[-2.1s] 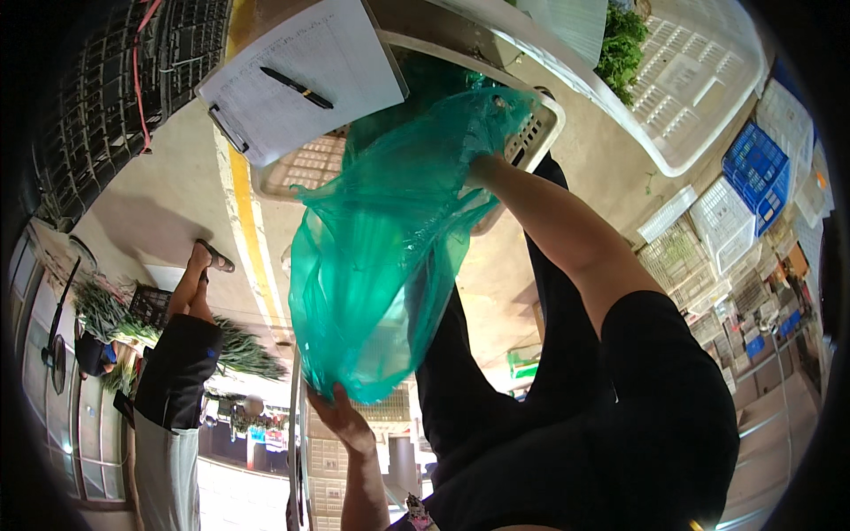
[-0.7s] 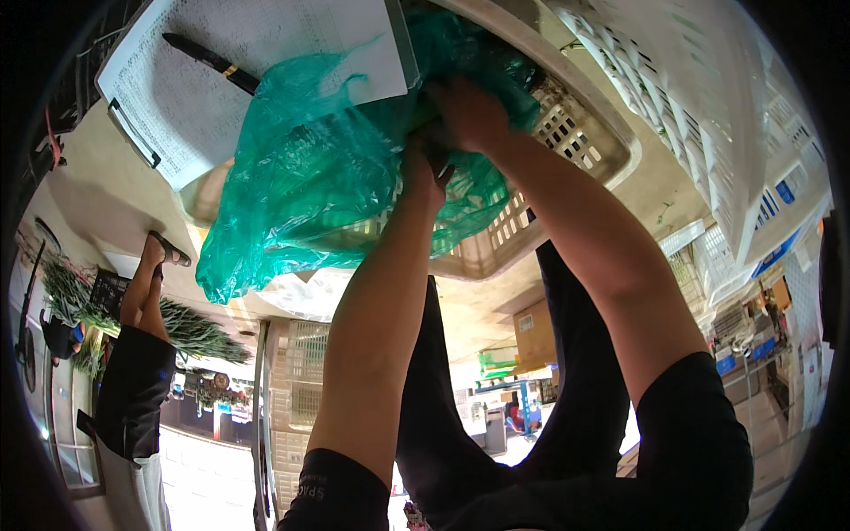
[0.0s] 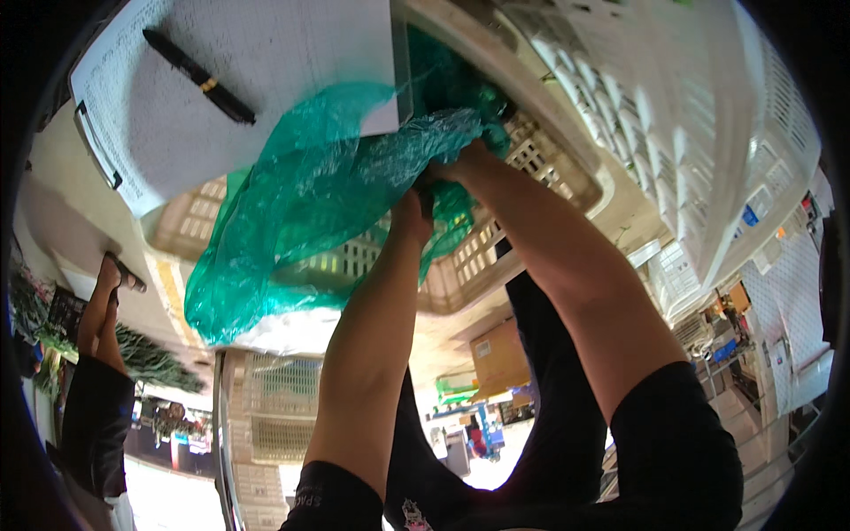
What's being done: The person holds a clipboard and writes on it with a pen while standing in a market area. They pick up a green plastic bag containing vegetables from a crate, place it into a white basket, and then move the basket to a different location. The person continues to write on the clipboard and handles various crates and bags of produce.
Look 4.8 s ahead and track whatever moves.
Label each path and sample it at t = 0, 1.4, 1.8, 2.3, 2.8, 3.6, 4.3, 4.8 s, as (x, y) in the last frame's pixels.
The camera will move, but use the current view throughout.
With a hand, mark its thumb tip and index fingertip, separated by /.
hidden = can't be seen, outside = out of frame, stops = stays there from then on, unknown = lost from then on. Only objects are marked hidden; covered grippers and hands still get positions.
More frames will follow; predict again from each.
green plastic bag: (332, 199) (342, 222) (376, 248) (586, 530) (586, 530) (385, 221) (454, 426) (454, 426)
bunch of cucumbers: hidden (403, 231) (449, 342) (614, 406) hidden hidden hidden hidden
green cucumber: hidden hidden hidden hidden hidden (421, 233) (445, 218) hidden
left hand: (403, 164)/(420, 157) (386, 258)/(389, 240) (460, 366)/(412, 313) (592, 438)/(506, 348) (726, 62)/outside (318, 242)/(302, 222) (345, 296)/(292, 274) (294, 124)/(188, 129)
right hand: (424, 176)/(419, 132) (438, 298)/(429, 251) (493, 381)/(450, 307) (604, 452)/(611, 333) outside (449, 274)/(462, 233) (469, 262)/(488, 214) (578, 26)/outside

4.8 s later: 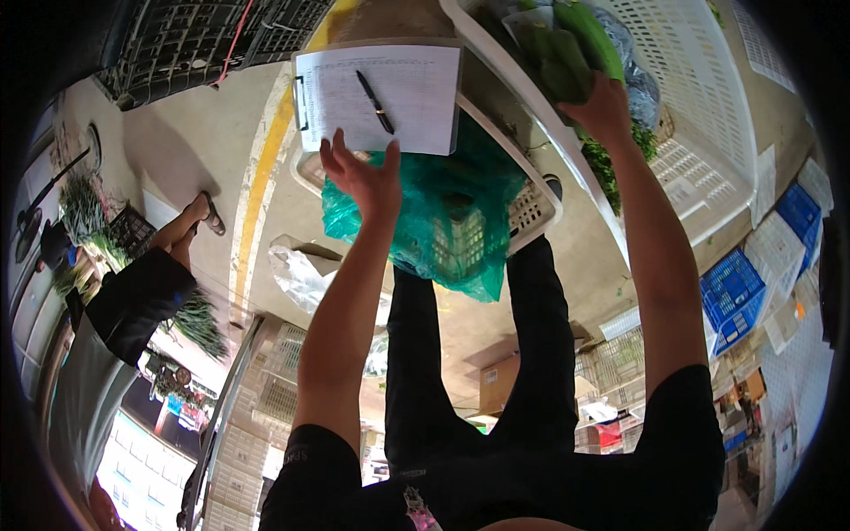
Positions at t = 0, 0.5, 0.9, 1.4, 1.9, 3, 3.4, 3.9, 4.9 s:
clipboard with paper: (379, 98) (379, 98) (371, 95) (368, 100) (389, 184) hidden hidden outside outside
black pen: (375, 102) (370, 82) (314, 111) (299, 123) (294, 235) hidden hidden outside outside
green cucumber: hidden (599, 86) (466, 218) (446, 196) hidden hidden hidden hidden hidden
left hand: (393, 145)/(339, 130) (378, 101)/(368, 103) (319, 116)/(314, 121) (306, 127)/(300, 134) (300, 232)/(296, 242) outside/(151, 523) outside outside outside
right hand: (564, 102)/(594, 66) (598, 103)/(621, 91) (480, 248)/(486, 230) (451, 230)/(453, 209) (570, 72)/(587, 54) unknown

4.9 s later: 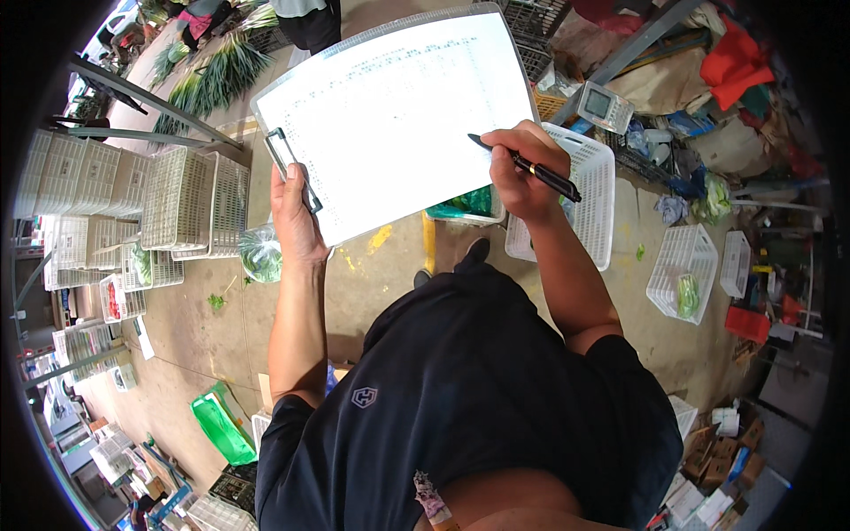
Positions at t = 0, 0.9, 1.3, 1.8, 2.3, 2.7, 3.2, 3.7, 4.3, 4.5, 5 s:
clipboard with paper: (396, 122) (392, 122) (397, 127) (419, 128) (438, 188) (411, 297) (410, 372) (353, 416) (334, 442) (331, 430) (377, 352)
black pen: (526, 166) (523, 166) (532, 161) (483, 144) (376, 219) (377, 329) (384, 409) (336, 455) (319, 471) (314, 459) (348, 388)
large white plastic basket: (571, 199) (571, 199) (571, 199) (571, 199) (571, 199) (554, 201) (556, 208) (517, 237) (520, 290) (498, 297) (479, 299)
bunch of cucumbers: (553, 178) (553, 178) (553, 178) (553, 178) (553, 178) (553, 178) (553, 178) hidden hidden hidden (470, 298)
left hand: (293, 165)/(299, 143) (291, 168)/(298, 145) (300, 169)/(306, 147) (332, 158)/(329, 141) (385, 210)/(379, 201) (381, 324)/(374, 319) (387, 406)/(375, 401) (341, 449)/(339, 447) (321, 470)/(318, 468) (316, 456)/(313, 453) (348, 382)/(354, 377)
right hand: (496, 148)/(489, 138) (493, 148)/(486, 137) (514, 145)/(510, 126) (469, 156)/(458, 122) (465, 222)/(457, 197) (541, 285)/(544, 274) (530, 286)/(538, 286) (493, 299)/(501, 296) (472, 319)/(477, 327) (451, 317)/(457, 323) (393, 325)/(402, 322)

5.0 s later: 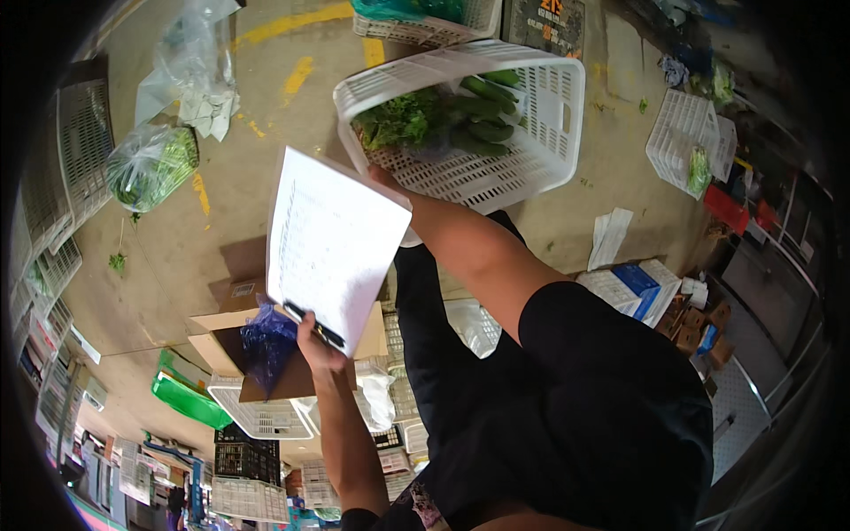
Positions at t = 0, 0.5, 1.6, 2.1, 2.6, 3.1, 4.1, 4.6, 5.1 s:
clipboard with paper: (335, 247) (387, 164) (125, 469) (115, 500) (101, 471) (78, 421) (125, 410) (124, 427) (103, 398)
black pen: (313, 324) (346, 218) (151, 486) (150, 530) (131, 515) (91, 460) (134, 449) (133, 463) (114, 432)
large white plastic basket: (462, 126) (435, 131) (144, 340) (88, 482) hidden (52, 408) (98, 367) (92, 382) (74, 370)
bunch of cucumbers: (481, 122) (499, 98) (166, 360) (78, 474) hidden hidden (56, 378) (52, 396) hidden
clear bag of leafy greens: hidden hidden (36, 340) (36, 340) (36, 340) (36, 340) (65, 234) (69, 246) hidden
left hand: (311, 316)/(314, 299) (348, 212)/(346, 207) (148, 486)/(143, 478) (147, 525)/(144, 524) (125, 509)/(124, 509) (90, 456)/(89, 453) (130, 444)/(130, 439) (130, 458)/(131, 458) (111, 426)/(111, 427)
right hand: (337, 192)/(347, 183) (519, 115)/(539, 101) outside unknown

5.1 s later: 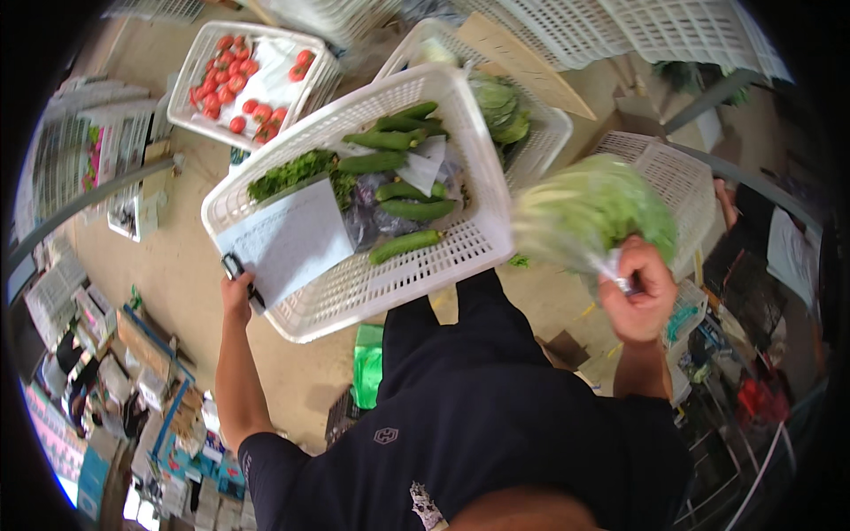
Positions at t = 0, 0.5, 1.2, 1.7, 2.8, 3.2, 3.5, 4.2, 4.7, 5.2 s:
clipboard with paper: (286, 242) (277, 247) (271, 231) (252, 217) (369, 53) (368, 54) (389, 55) (360, 46) (611, 202) (620, 238)
black pen: (246, 283) (247, 278) (241, 264) (215, 250) (321, 39) (323, 36) (348, 35) (267, 56) (598, 183) (624, 223)
large white plastic basket: (361, 203) (361, 204) (359, 194) (370, 180) (467, 119) (455, 120) (473, 114) (507, 98) stops
clear bag of leafy greens: (594, 216) (363, 192) (357, 194) (334, 183) (453, 101) (450, 105) (474, 106) (467, 74) hidden hidden
cardboard sign with handle: (521, 64) (503, 49) (457, 148) (441, 144) (583, 130) (569, 131) (581, 130) (622, 138) stops
lit cigarette: (426, 507) (426, 507) (426, 507) (426, 507) (426, 507) (426, 507) (426, 507) (426, 507) (518, 418) (517, 487)
left hand: (250, 274)/(246, 274) (252, 275)/(250, 276) (244, 257)/(242, 257) (222, 238)/(221, 230) (339, 36)/(333, 36) (337, 35)/(332, 35) (356, 37)/(351, 37) (287, 47)/(297, 41) (608, 188)/(604, 183) (626, 230)/(623, 223)
right hand: (603, 269)/(616, 273) (543, 72)/(555, 59) (522, 171)/(521, 159) (476, 178)/(472, 159) (566, 182)/(571, 170) (559, 187)/(566, 178) (571, 189)/(574, 182) (549, 229)/(549, 228) outside/(679, 504) (646, 512)/(693, 481)

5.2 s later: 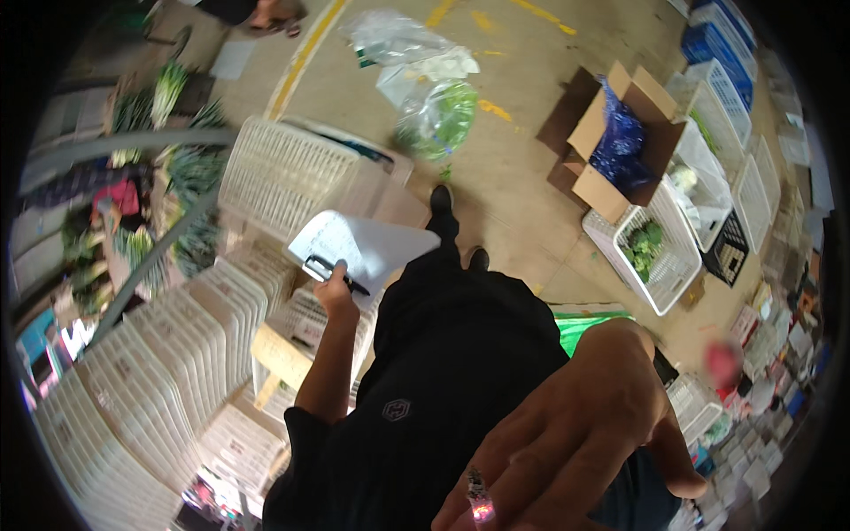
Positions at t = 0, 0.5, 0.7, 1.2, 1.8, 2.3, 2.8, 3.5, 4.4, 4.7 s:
clipboard with paper: (359, 252) (404, 111) (415, 70) outside outside outside outside outside outside outside
black pen: (339, 275) (371, 118) (381, 53) outside outside outside outside outside outside outside
lit cigarette: (479, 502) (575, 147) (622, 136) (637, 46) (670, 84) hidden hidden hidden hidden hidden
left hand: (344, 263)/(342, 265) (378, 106)/(377, 101) (396, 50)/(393, 46) outside outside outside outside outside outside outside
right hand: (658, 497)/(511, 529) (723, 203)/(649, 94) (636, 124)/(631, 118) (625, 50)/(644, 47) (663, 67)/(674, 73) (656, 55)/(655, 63) outside outside outside outside

